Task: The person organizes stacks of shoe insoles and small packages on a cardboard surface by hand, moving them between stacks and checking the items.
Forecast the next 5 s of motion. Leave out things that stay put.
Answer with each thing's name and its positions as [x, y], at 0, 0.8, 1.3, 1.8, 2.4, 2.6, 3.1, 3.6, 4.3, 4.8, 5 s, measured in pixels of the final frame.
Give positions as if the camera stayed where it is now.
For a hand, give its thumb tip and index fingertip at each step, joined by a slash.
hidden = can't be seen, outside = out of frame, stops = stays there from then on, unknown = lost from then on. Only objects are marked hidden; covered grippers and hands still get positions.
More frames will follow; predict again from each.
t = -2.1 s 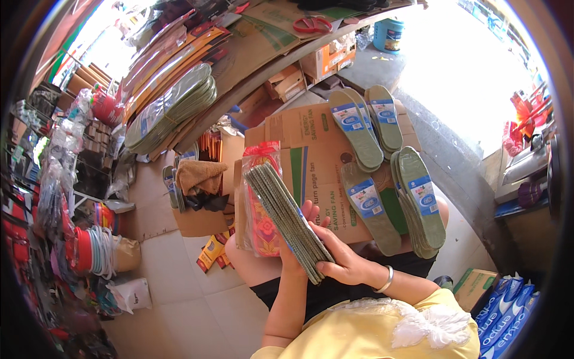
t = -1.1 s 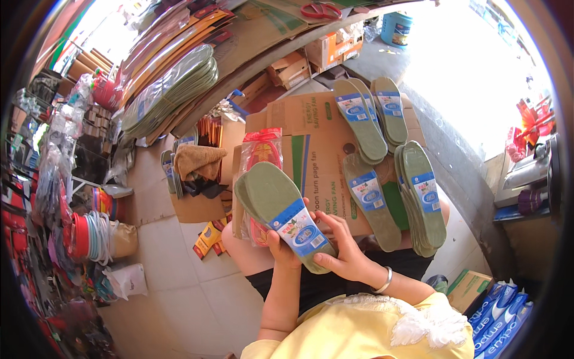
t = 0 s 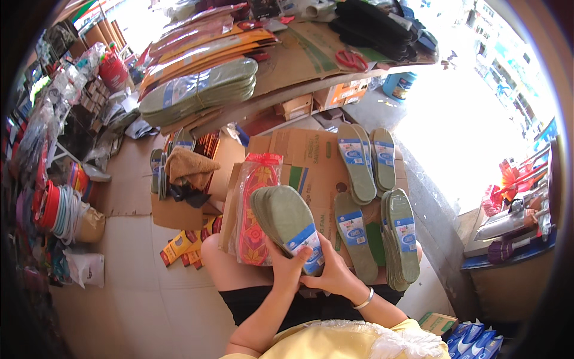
stack of green insoles: [289, 226] [272, 243] [264, 239] [256, 239] [283, 228] [291, 229] [262, 216] [263, 244] [304, 271] [291, 271] [284, 270]
left hand: [309, 248]/[275, 227] [284, 264]/[277, 244] [276, 260]/[266, 238] [264, 254]/[260, 238] [279, 241]/[295, 225] [295, 245]/[302, 227] [280, 222]/[265, 209] [305, 241]/[287, 223] [307, 288]/[293, 246] [290, 275]/[273, 244] [287, 274]/[273, 244]
right hand: [301, 280]/[316, 230] [302, 57]/[300, 47] [307, 49]/[310, 48] [323, 48]/[314, 59] [315, 233]/[312, 238] [330, 231]/[322, 240] [317, 253]/[316, 234] [309, 244]/[301, 248] [320, 268]/[315, 239] [314, 278]/[321, 269] [313, 297]/[323, 292]

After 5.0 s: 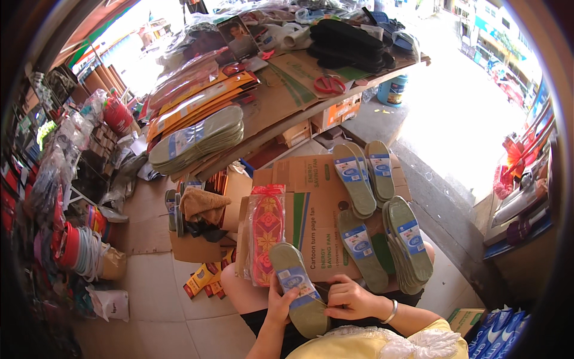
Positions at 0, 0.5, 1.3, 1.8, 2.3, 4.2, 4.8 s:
stack of green insoles: [298, 289] [296, 272] [316, 268] [329, 282] [329, 289] [333, 306] [327, 311]
left hand: [300, 292]/[286, 267] [302, 279]/[270, 262] [316, 285]/[300, 260] [325, 299]/[316, 271] [332, 304]/[313, 271] [312, 300]/[313, 297] [315, 311]/[306, 296]
right hand: [325, 310]/[334, 305] [335, 267]/[332, 256] [325, 283]/[313, 231] [331, 292]/[324, 262] [332, 293]/[321, 269] [343, 301]/[347, 305] [335, 307]/[343, 307]

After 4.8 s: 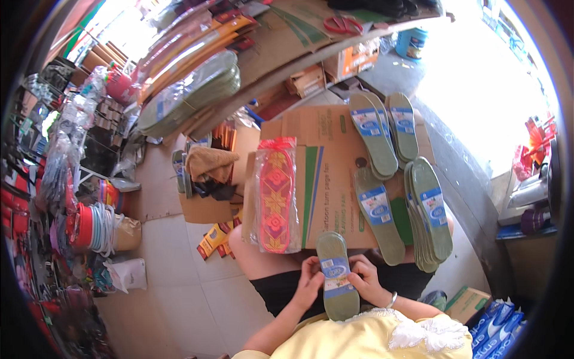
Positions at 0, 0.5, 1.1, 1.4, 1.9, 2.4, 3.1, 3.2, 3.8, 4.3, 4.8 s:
stack of green insoles: [337, 276] [356, 252] [331, 232] [341, 197] [297, 233] [300, 215] [308, 251] [325, 264] [333, 260] [148, 91] [177, 73]
left hand: [325, 275]/[316, 258] [351, 288]/[333, 249] [336, 245]/[311, 207] [316, 248]/[291, 217] [264, 192]/[254, 178] [304, 224]/[267, 198] [273, 257]/[317, 227] [295, 267]/[338, 244] [333, 269]/[320, 232] [117, 111]/[112, 105] [183, 97]/[146, 75]
right hand: [346, 273]/[355, 273] [364, 256]/[375, 225] [336, 236]/[347, 196] [357, 194]/[365, 166] [322, 248]/[319, 222] [316, 256]/[322, 218] [321, 221]/[318, 181] [321, 211]/[311, 189] [332, 220]/[327, 215] [360, 219]/[358, 202] [361, 227]/[359, 217]

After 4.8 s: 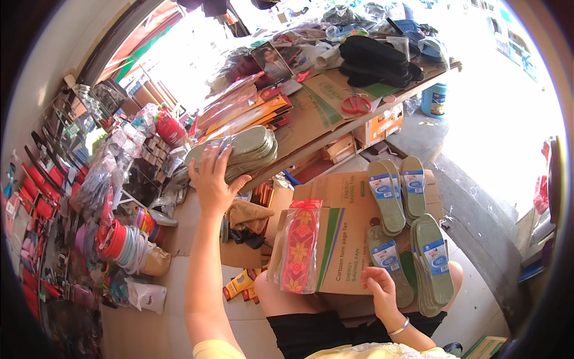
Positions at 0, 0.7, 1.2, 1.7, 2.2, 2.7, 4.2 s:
stack of green insoles: [432, 262] [432, 262] [432, 262] [432, 262] [429, 266] [407, 281] [375, 278]
green insole pack with blue label: [387, 258] [384, 256] [375, 263] [336, 227] [341, 218] stops
left hand: [236, 166]/[211, 144] [274, 210]/[266, 191] [349, 299]/[350, 286] [333, 233]/[328, 215] [401, 297]/[400, 276] [398, 300]/[387, 276] [338, 259]/[337, 246]
right hand: [368, 280]/[367, 271] [371, 297]/[375, 280] [382, 301]/[379, 282] [398, 281]/[409, 257] [432, 286]/[440, 271] [404, 315]/[420, 290] [400, 296]/[410, 263]

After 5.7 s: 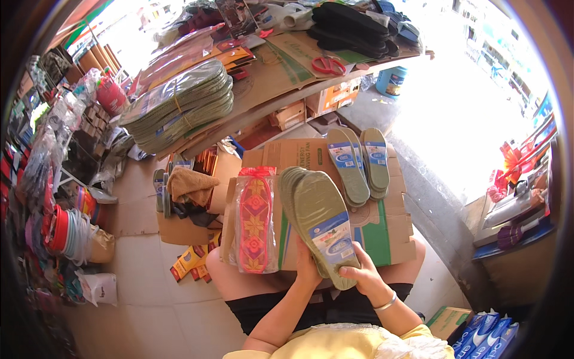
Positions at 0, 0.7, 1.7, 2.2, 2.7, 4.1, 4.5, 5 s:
stack of green insoles: [321, 226] [325, 243] [290, 228] [273, 246] [276, 250] [276, 252] [245, 237] [243, 234]
yellow rubber band: hidden hidden hidden hidden hidden [319, 252] [311, 257] [305, 267]
left hand: [298, 241]/[310, 225] [293, 231]/[288, 213] [306, 249]/[300, 232] [278, 272]/[284, 248] [282, 278]/[280, 258] [254, 261]/[290, 240] [241, 249]/[250, 230] [257, 249]/[246, 227]
right hand: [340, 269]/[338, 245] [358, 262]/[355, 228] [310, 273]/[326, 235] [299, 94]/[295, 81] [287, 63]/[292, 61] [355, 242]/[353, 260] [329, 274]/[315, 255] [317, 262]/[310, 255]

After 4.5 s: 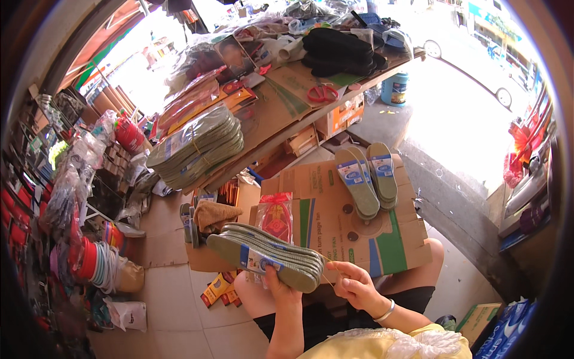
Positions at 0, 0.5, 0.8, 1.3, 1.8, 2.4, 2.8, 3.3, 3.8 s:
stack of green insoles: [266, 257] [264, 254] [260, 254] [270, 262] [298, 265] [300, 254] [308, 245] [309, 251] [305, 252]
yellow rubber band: [326, 269] [322, 279] [312, 288] hidden hidden hidden hidden hidden hidden
left hand: [263, 267]/[271, 250] [277, 265]/[267, 248] [276, 261]/[261, 250] [308, 269]/[297, 257] [315, 284]/[307, 262] [313, 282]/[294, 257] [311, 275]/[293, 267] [282, 261]/[279, 260] [287, 264]/[283, 262]
right hand: [343, 282]/[329, 266] [333, 273]/[326, 268] [328, 275]/[329, 276] [331, 275]/[323, 271] [336, 255]/[329, 241] [331, 287]/[330, 255] [335, 279]/[333, 256] [333, 284]/[332, 263] [328, 285]/[335, 254]

